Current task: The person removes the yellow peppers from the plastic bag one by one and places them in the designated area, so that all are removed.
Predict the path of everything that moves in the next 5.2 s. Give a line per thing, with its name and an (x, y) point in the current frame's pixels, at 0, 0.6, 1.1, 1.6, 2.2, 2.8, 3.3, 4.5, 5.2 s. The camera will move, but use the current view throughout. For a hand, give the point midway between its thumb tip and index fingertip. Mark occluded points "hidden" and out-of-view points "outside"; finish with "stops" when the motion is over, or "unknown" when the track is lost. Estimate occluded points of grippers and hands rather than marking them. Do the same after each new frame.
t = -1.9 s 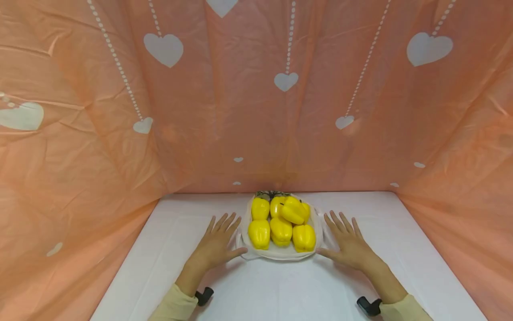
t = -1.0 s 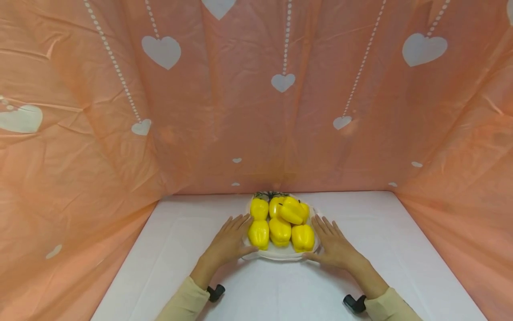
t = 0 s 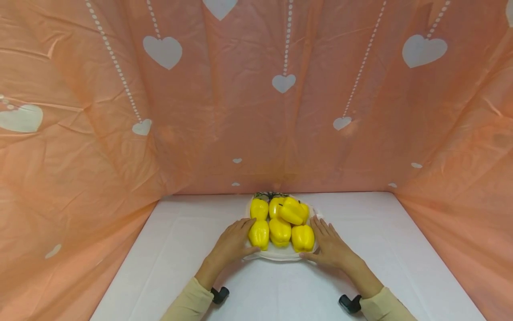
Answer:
yellow bell pepper: (259, 235) (257, 229) (248, 220) (238, 213) (232, 212) stops
left hand: (255, 235) (252, 230) (243, 220) (231, 214) (227, 211) (227, 209) (227, 210) (238, 208) (270, 209)

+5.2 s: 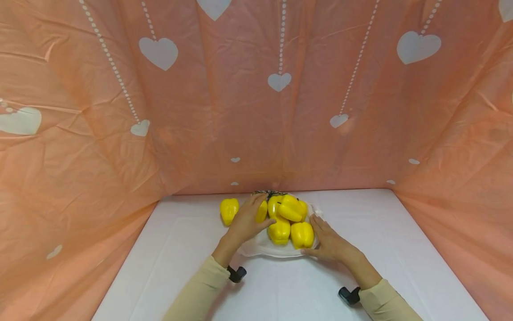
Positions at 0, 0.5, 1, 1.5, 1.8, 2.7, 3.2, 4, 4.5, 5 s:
yellow bell pepper: (292, 209) (292, 209) (292, 209) (293, 208) (293, 208) (283, 204) (272, 203) (251, 202) (233, 200) (219, 199)
left hand: (269, 208) (284, 207) (289, 207) (288, 208) (288, 209) (279, 206) (267, 205) (244, 206) (228, 203) (212, 201)

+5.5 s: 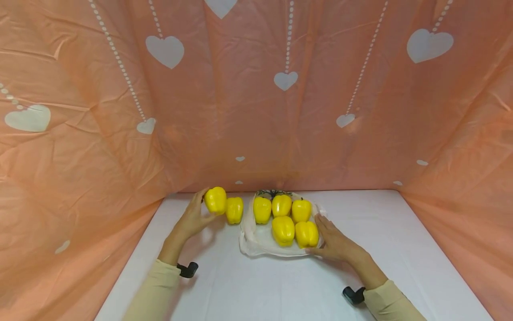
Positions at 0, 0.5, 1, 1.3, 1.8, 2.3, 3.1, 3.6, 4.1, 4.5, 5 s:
yellow bell pepper: (216, 201) (212, 205) (213, 209) stops
left hand: (209, 202) (204, 205) (205, 211) (206, 211) (207, 212) (206, 212) (216, 211) (236, 214) (253, 220) (262, 224) (274, 226)

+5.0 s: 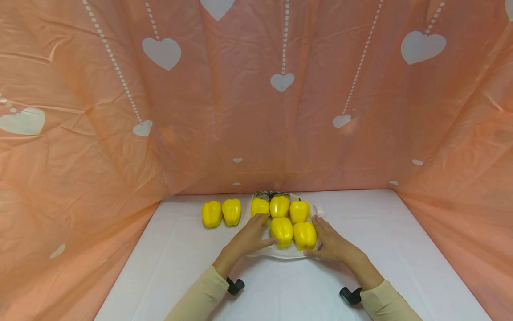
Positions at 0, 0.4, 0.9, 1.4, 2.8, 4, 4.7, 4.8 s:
yellow bell pepper: (281, 232) (281, 232) (282, 232) (280, 232) (267, 228) (242, 222) (225, 219) (221, 218)
left hand: (272, 227) (276, 229) (277, 231) (276, 231) (261, 227) (235, 223) (219, 220) (215, 219)

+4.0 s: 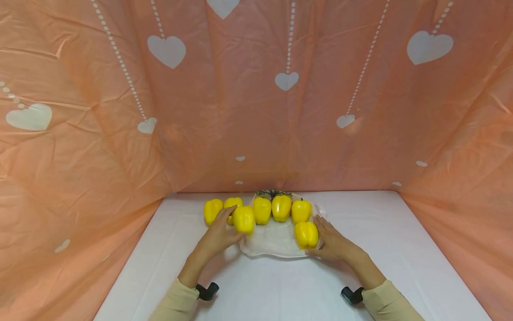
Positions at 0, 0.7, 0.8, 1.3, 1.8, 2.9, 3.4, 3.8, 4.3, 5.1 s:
yellow bell pepper: (244, 220) (227, 217) (223, 216) (211, 211) (199, 210) (190, 213) stops
left hand: (237, 221) (221, 218) (217, 217) (203, 213) (193, 211) (184, 215) (186, 215) stops

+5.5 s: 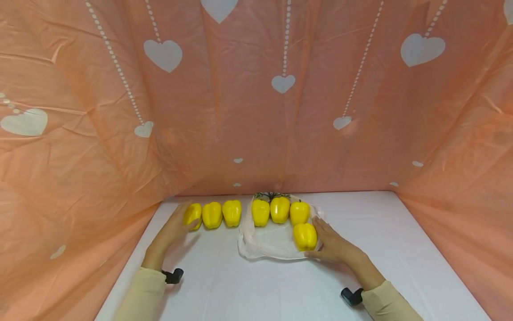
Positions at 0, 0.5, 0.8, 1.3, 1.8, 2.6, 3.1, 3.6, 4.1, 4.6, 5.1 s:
left hand: (193, 211) (211, 213) (224, 215) (243, 218) (258, 222) (280, 231) (290, 233) (297, 235) stops

